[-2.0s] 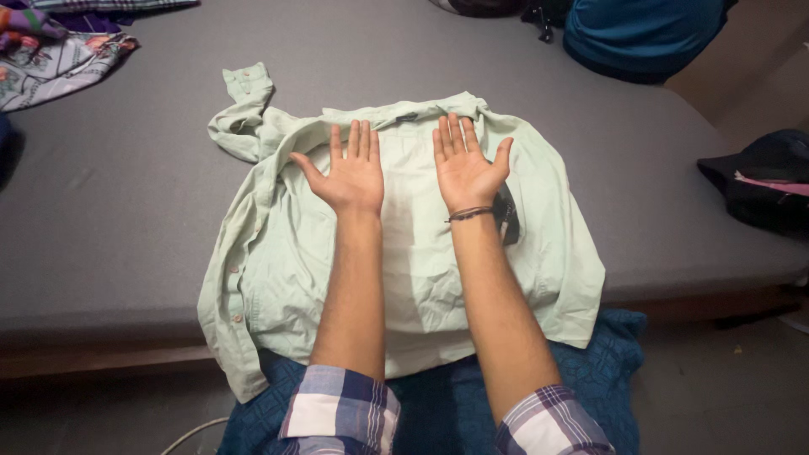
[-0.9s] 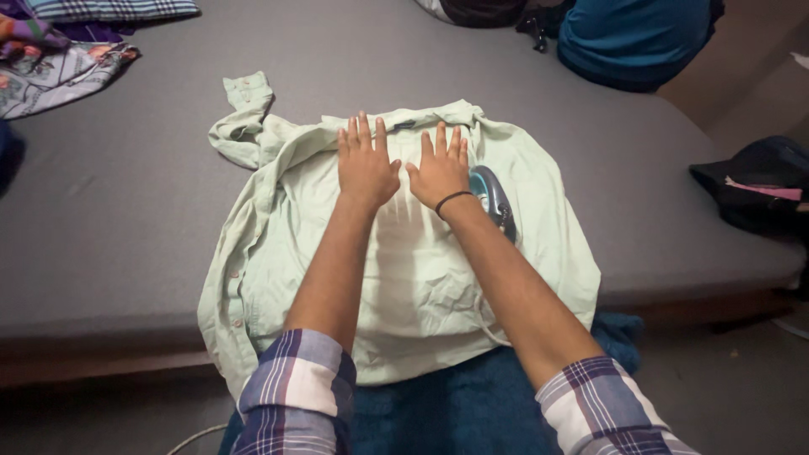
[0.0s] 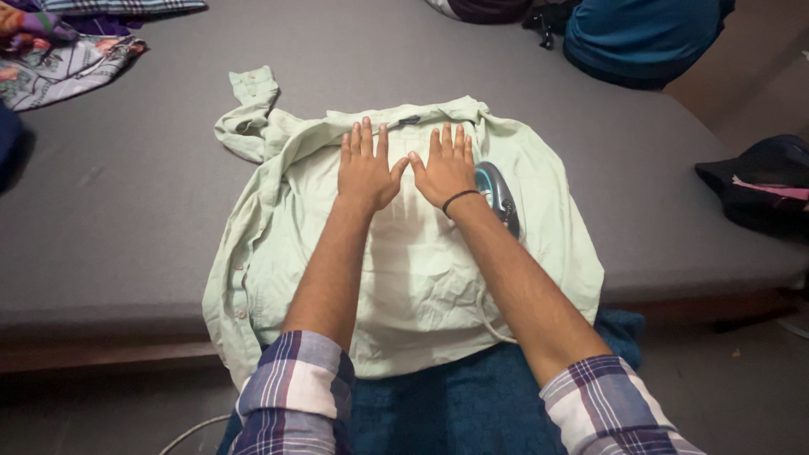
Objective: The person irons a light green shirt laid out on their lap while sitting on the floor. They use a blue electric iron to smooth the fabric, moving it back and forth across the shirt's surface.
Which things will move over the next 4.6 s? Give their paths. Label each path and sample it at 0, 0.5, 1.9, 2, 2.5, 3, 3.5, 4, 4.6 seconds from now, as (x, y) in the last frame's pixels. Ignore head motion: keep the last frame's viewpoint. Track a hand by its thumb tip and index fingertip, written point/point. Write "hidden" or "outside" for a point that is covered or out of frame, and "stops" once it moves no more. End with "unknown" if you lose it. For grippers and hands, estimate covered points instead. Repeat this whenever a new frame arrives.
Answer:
blue electric iron: (498, 197) (498, 197) (458, 169) (459, 174) (453, 208) (441, 175) (424, 190) (414, 174) (395, 203)
left hand: (406, 157)/(380, 123) (401, 161)/(381, 127) (365, 190)/(350, 158) (362, 189)/(348, 158) (359, 189)/(344, 158) (363, 191)/(342, 157) (365, 194)/(341, 157) (352, 183)/(342, 159) (343, 182)/(334, 158)
right hand: (411, 155)/(437, 129) (433, 159)/(458, 131) (457, 139)/(462, 128) (460, 144)/(466, 131) (449, 180)/(455, 163) (438, 147)/(443, 129) (418, 160)/(424, 141) (408, 144)/(415, 129) (386, 175)/(387, 163)

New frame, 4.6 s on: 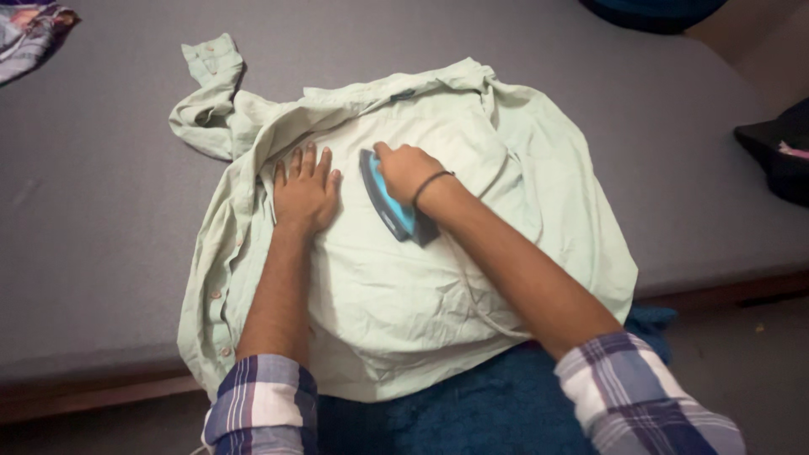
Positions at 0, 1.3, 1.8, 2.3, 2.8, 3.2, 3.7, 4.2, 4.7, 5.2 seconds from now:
blue electric iron: (393, 201) (458, 156) (502, 228) (482, 173) (498, 209) (473, 168) (476, 219) (448, 165) (440, 215) (413, 165)
light green shirt: (399, 246) (399, 246) (399, 246) (438, 214) (431, 224) (424, 220) stops
left hand: (337, 175)/(325, 149) (339, 177)/(325, 149) (370, 179)/(353, 145) (489, 309)/(495, 246) (469, 333)/(488, 316) (478, 349)/(497, 328) (424, 223)/(410, 197) (360, 200)/(331, 172) stops
right hand: (382, 166)/(381, 153) (457, 123)/(460, 108) (495, 200)/(495, 177) (479, 141)/(482, 126) (489, 179)/(490, 159) (466, 134)/(471, 118) (469, 191)/(467, 172) (443, 132)/(448, 119) (431, 189)/(428, 169) (405, 135)/(406, 114)

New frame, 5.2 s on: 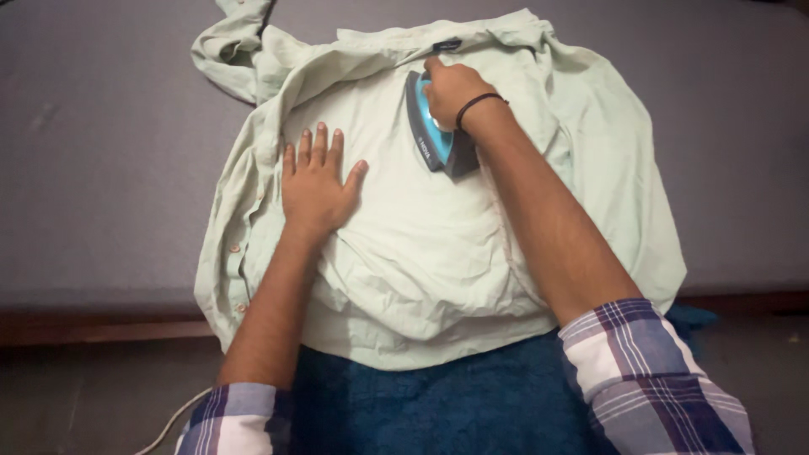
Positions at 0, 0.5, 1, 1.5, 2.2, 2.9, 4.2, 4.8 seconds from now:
blue electric iron: (434, 126) (414, 199) (396, 154) (458, 170) (520, 191) (524, 144) (483, 195) (454, 130)
left hand: (362, 164)/(334, 129) (348, 161)/(335, 129) stops
right hand: (428, 90)/(432, 65) (404, 170)/(399, 149) (395, 117)/(392, 102) (467, 148)/(460, 118) (522, 159)/(521, 132) (529, 111)/(535, 85) (476, 163)/(468, 137) (448, 95)/(449, 71)

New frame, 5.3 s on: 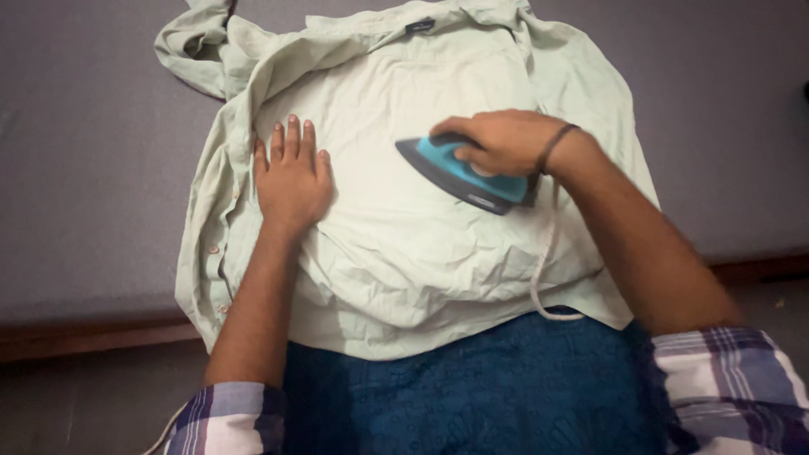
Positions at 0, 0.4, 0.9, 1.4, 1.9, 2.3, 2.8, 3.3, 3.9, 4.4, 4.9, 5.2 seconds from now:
blue electric iron: (468, 174) (481, 194) (456, 204) (425, 233) (504, 237) (401, 262) (486, 210) (443, 118) (514, 168) (515, 110) (523, 161) (525, 142)
left hand: (324, 157)/(307, 124) (324, 156)/(306, 121) (323, 154)/(305, 120) (322, 153)/(304, 117) (324, 154)/(304, 119) (322, 152)/(303, 118) (324, 152)/(304, 118) (327, 156)/(308, 122) (325, 156)/(305, 121) (327, 154)/(308, 120) (326, 152)/(307, 117) (325, 142)/(306, 107)
right hand: (461, 157)/(437, 132) (462, 188)/(448, 161) (430, 184)/(442, 174) (400, 223)/(410, 206) (484, 226)/(489, 208) (382, 253)/(395, 232) (463, 185)/(477, 175) (421, 70)/(442, 69) (500, 135)/(512, 98) (509, 55)/(525, 53) (511, 124)/(530, 104) (518, 107)/(536, 88)

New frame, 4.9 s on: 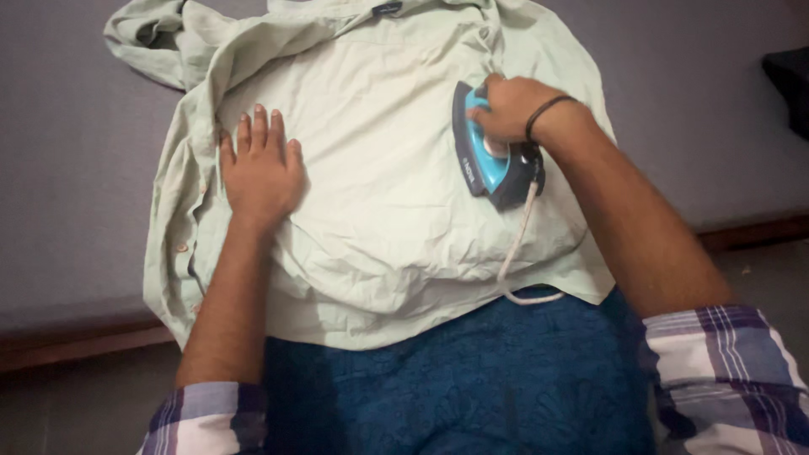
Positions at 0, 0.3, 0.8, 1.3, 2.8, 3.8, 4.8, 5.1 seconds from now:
blue electric iron: (492, 149) (492, 131) (494, 118) (481, 157) (500, 44) (473, 130) (447, 125) (433, 110)
light green shirt: (384, 164) (384, 160) (384, 159) (394, 149) (389, 137) (401, 132) (390, 133) (393, 127)
left hand: (295, 146)/(273, 112) (293, 136)/(272, 102) (285, 117)/(263, 85) (440, 199)/(416, 149) (359, 27)/outside (403, 169)/(388, 129) (285, 143)/(258, 110) (273, 139)/(245, 108)
right hand: (478, 112)/(496, 93) (484, 96)/(501, 77) (488, 80)/(492, 56) (466, 119)/(465, 89) (515, 29)/(515, 10) (467, 96)/(466, 68) (436, 96)/(432, 56) (421, 78)/(420, 54)

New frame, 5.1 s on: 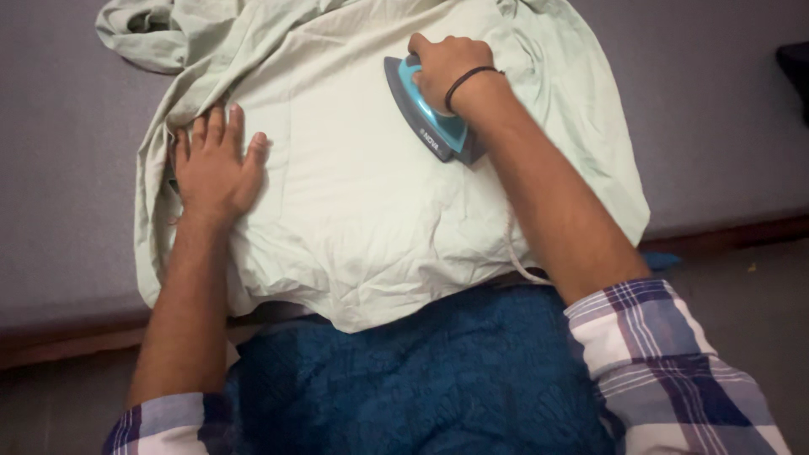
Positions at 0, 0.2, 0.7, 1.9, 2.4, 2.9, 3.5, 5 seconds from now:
blue electric iron: (429, 111) (435, 127) (426, 130) (413, 172) (393, 202) (460, 229) (441, 228) (426, 107)
right hand: (416, 78)/(416, 52) (416, 91)/(423, 71) (400, 97)/(407, 81) (386, 150)/(389, 130) (364, 190)/(365, 168) (438, 223)/(431, 200) (424, 222)/(419, 198) (403, 73)/(414, 51)

